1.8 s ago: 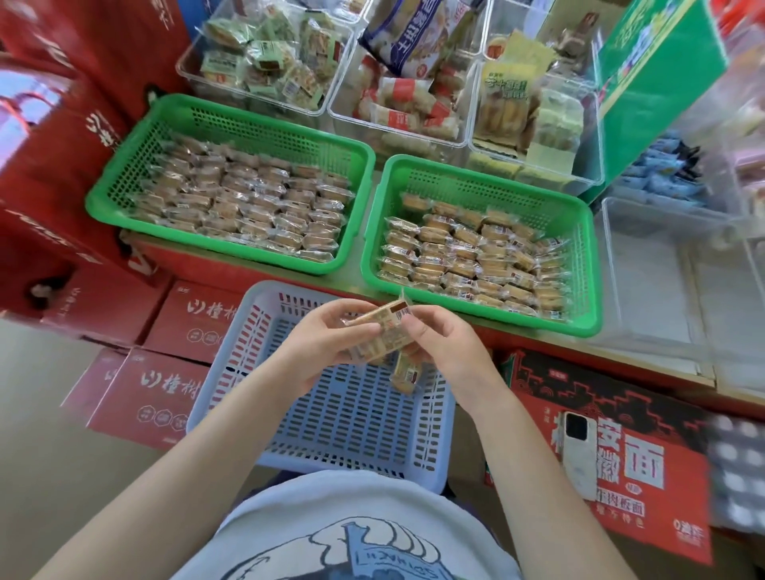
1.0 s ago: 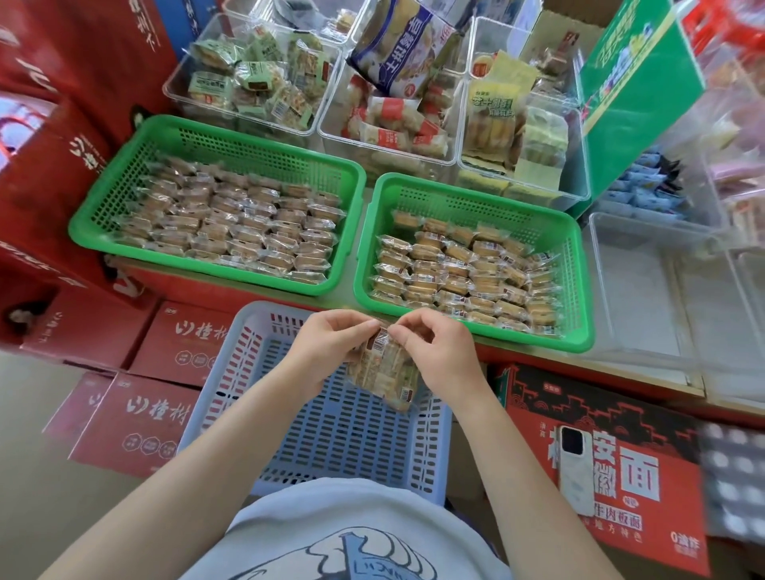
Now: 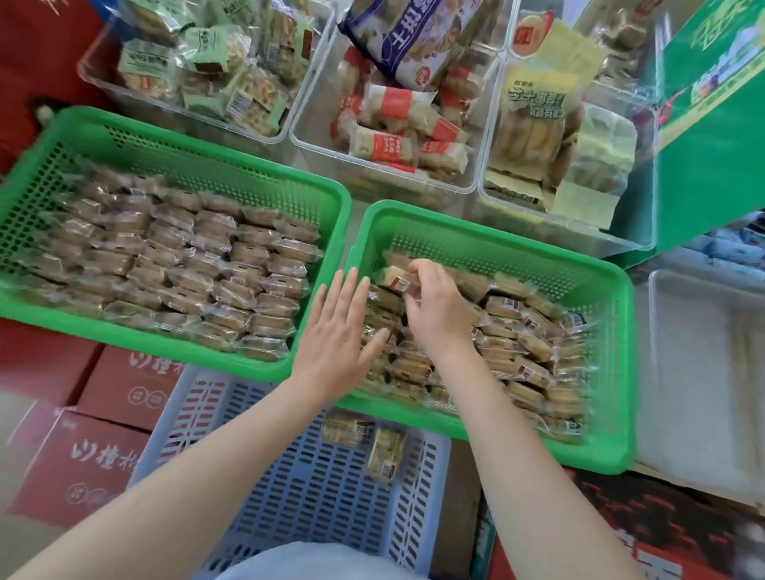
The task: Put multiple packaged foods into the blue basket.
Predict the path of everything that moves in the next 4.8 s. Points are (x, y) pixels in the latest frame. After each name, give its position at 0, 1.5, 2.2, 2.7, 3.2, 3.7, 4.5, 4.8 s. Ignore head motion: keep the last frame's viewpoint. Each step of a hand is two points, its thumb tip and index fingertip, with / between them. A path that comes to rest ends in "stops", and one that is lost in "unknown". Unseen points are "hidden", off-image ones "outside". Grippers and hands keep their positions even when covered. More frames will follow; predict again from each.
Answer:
wrapped golden biscuit packet: (398, 259) (377, 388) (359, 558) (325, 530) outside (329, 545) (401, 252) (391, 262)
left hand: (385, 326)/(363, 277) (389, 406)/(379, 386) (342, 511)/(348, 516) (309, 551)/(313, 515) (302, 571)/(321, 539) (322, 469)/(336, 475) (383, 413)/(342, 309) (384, 414)/(344, 315)
right hand: (410, 293)/(410, 274) (405, 378)/(403, 380) (376, 547)/(394, 517) (368, 539)/(362, 525) (328, 548)/(317, 564) (320, 523)/(340, 493) (408, 266)/(412, 246) (414, 269)/(403, 260)

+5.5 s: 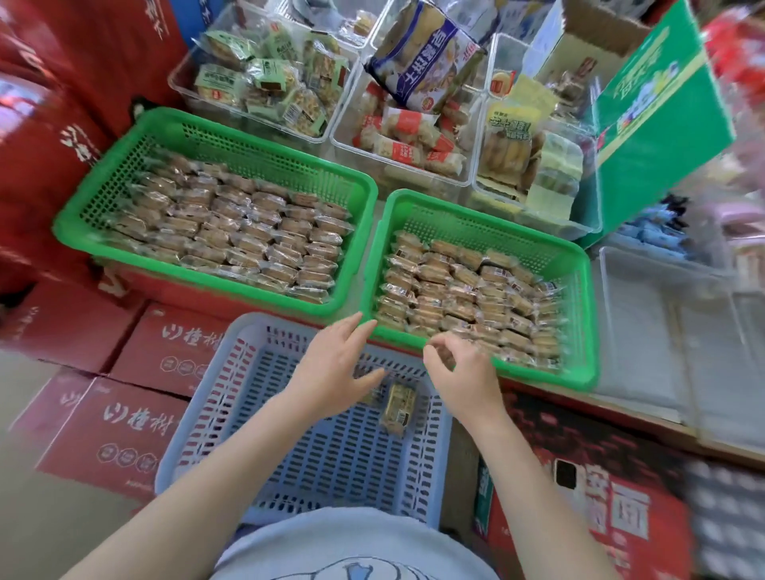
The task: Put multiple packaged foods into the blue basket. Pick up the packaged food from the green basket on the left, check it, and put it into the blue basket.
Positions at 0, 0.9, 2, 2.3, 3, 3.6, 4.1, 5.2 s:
wrapped brown biscuit packet: hidden (309, 291) (309, 291) (309, 291) (300, 284) (234, 310) (176, 327) (158, 280)
left hand: (386, 368)/(373, 314) (316, 486)/(325, 422) (227, 313)/(245, 276) (226, 316)/(245, 280) (230, 314)/(251, 275) (229, 301)/(248, 283) (155, 327)/(182, 309) (134, 273)/(163, 275)
right hand: (426, 350)/(423, 356) (388, 497)/(391, 484) (312, 291)/(315, 292) (315, 287)/(306, 287) (317, 295)/(303, 272) (256, 275)/(253, 276) (253, 290)/(242, 296) (188, 301)/(192, 298)

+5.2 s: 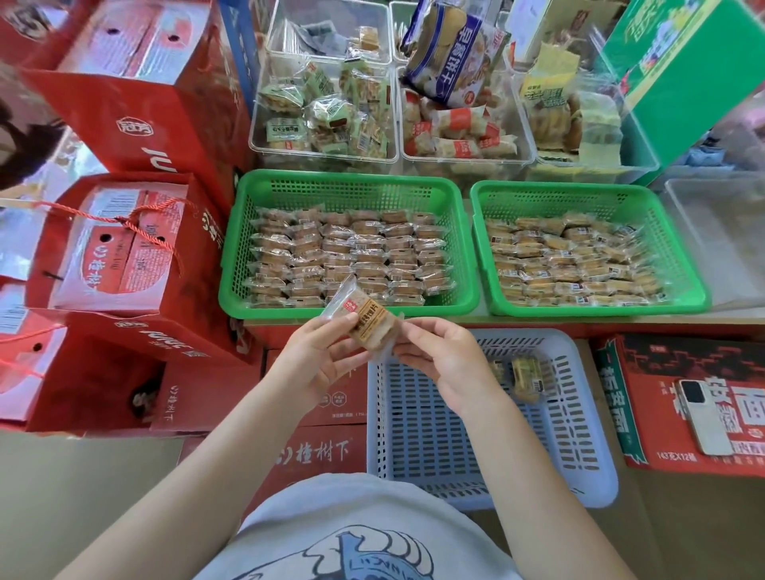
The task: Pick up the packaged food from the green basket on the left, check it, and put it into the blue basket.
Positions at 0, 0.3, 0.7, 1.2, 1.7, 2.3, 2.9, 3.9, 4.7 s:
wrapped brown biscuit packet: (365, 319) (383, 338) (390, 369) (396, 349) (456, 272) (436, 297) stops
wrapped brown biscuit packet: (438, 286) (438, 286) (438, 286) (438, 286) (438, 286) (438, 286) (438, 286) (433, 282) (461, 282)
left hand: (359, 318)/(360, 315) (387, 359)/(376, 332) (409, 356)/(404, 347) (400, 351)/(397, 332) (417, 313)/(414, 285) (420, 313)/(410, 294) (434, 315)/(431, 291) (430, 320)/(431, 291) (425, 283)/(430, 282)
right hand: (402, 329)/(399, 326) (418, 318)/(420, 321) (400, 320)/(401, 323) (420, 298)/(412, 314) (459, 280)/(457, 260) (449, 289)/(440, 283) (447, 273)/(444, 274) (449, 291)/(446, 285) (482, 271)/(477, 268)

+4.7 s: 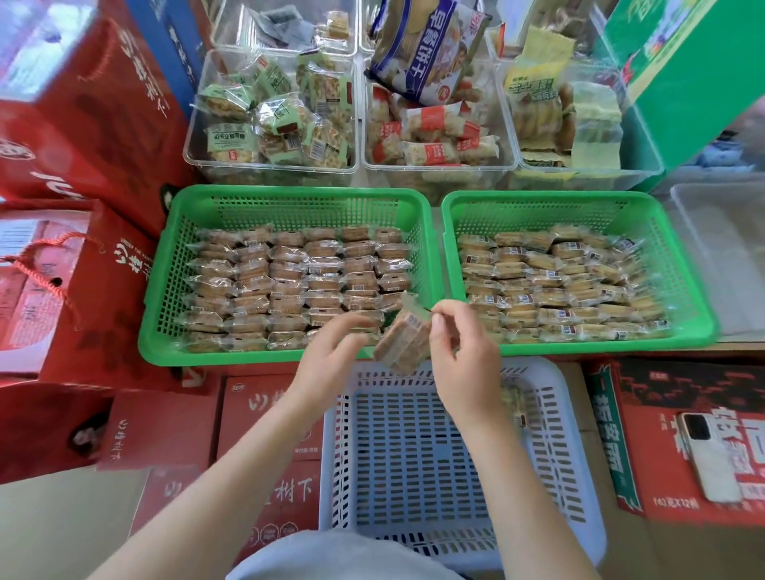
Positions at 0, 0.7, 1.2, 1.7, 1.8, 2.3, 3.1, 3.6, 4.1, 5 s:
wrapped brown biscuit packet: (404, 338) (342, 438) (337, 414) (326, 418) (330, 434) (345, 436) (407, 305) (392, 314) stops
wrapped brown biscuit packet: (396, 282) (396, 282) (396, 282) (396, 282) (396, 282) (396, 282) (396, 282) (396, 282) (396, 282) (410, 274)
left hand: (369, 330)/(380, 325) (339, 375)/(350, 388) (319, 409)/(323, 372) (310, 456)/(311, 402) (324, 463)/(331, 399) (347, 388)/(344, 396) (397, 335)/(387, 303) (388, 323)/(380, 296) (393, 340)/(387, 315) (383, 323)/(380, 308)
right hand: (435, 319)/(429, 314) (363, 372)/(360, 398) (368, 368)/(357, 368) (367, 374)/(361, 379) (357, 376)/(353, 383) (356, 360)/(357, 366) (416, 313)/(405, 289) (404, 314)/(399, 300) (405, 288)/(402, 280) (438, 262)/(434, 262)

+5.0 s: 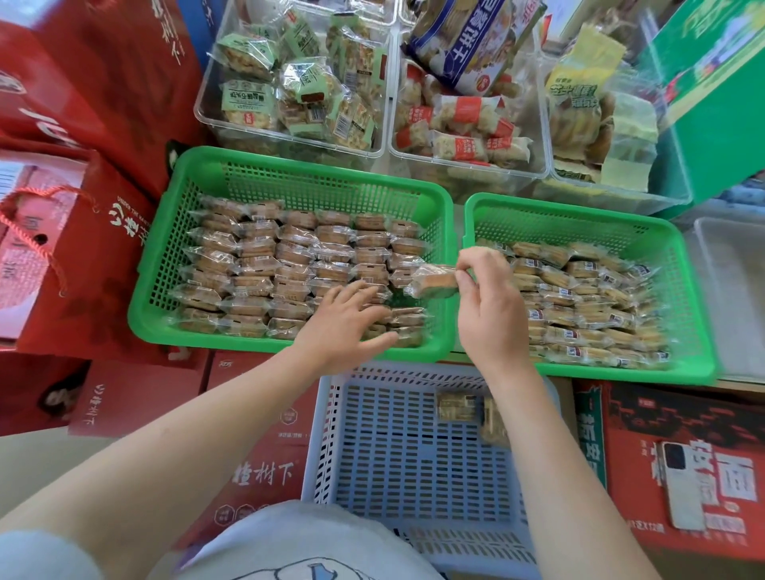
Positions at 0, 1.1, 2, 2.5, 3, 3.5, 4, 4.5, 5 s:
wrapped brown biscuit packet: (433, 281) (351, 462) (317, 425) (327, 461) (342, 431) (406, 323) (402, 296) stops
left hand: (394, 326)/(390, 307) (332, 416)/(342, 410) (312, 456)/(307, 406) (350, 438)/(360, 414) (361, 389)/(361, 393) (365, 293)/(376, 283) (380, 321)/(373, 287) (384, 321)/(386, 288) (395, 329)/(396, 290)
right hand: (466, 273)/(462, 272) (370, 401)/(356, 403) (379, 381)/(365, 391) (362, 385)/(359, 403) (362, 359)/(362, 368) (411, 319)/(416, 296) (419, 301)/(410, 283) (419, 273)/(414, 272) (421, 279)/(408, 271)

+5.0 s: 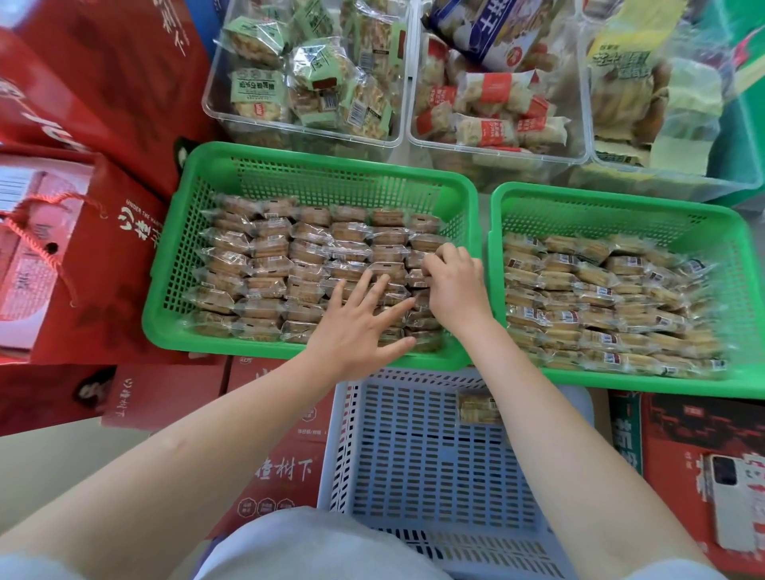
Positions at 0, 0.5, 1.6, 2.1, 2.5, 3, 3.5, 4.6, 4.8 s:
wrapped brown biscuit packet: (420, 279) (440, 270) (350, 460) (315, 409) (325, 445) (321, 458) (392, 367) (421, 276) (421, 278)
left hand: (413, 335)/(415, 292) (402, 324)/(406, 286) (341, 446)/(348, 411) (299, 453)/(306, 385) (328, 452)/(339, 403) (332, 397)/(316, 412) (352, 318)/(369, 316) (394, 323)/(387, 280) (392, 324)/(386, 282)
right hand: (442, 279)/(427, 270) (461, 266)/(459, 266) (358, 390)/(355, 397) (361, 395)/(352, 395) (355, 394)/(347, 404) (349, 395)/(341, 401) (372, 370)/(385, 347) (430, 278)/(437, 283) (447, 263)/(439, 251)

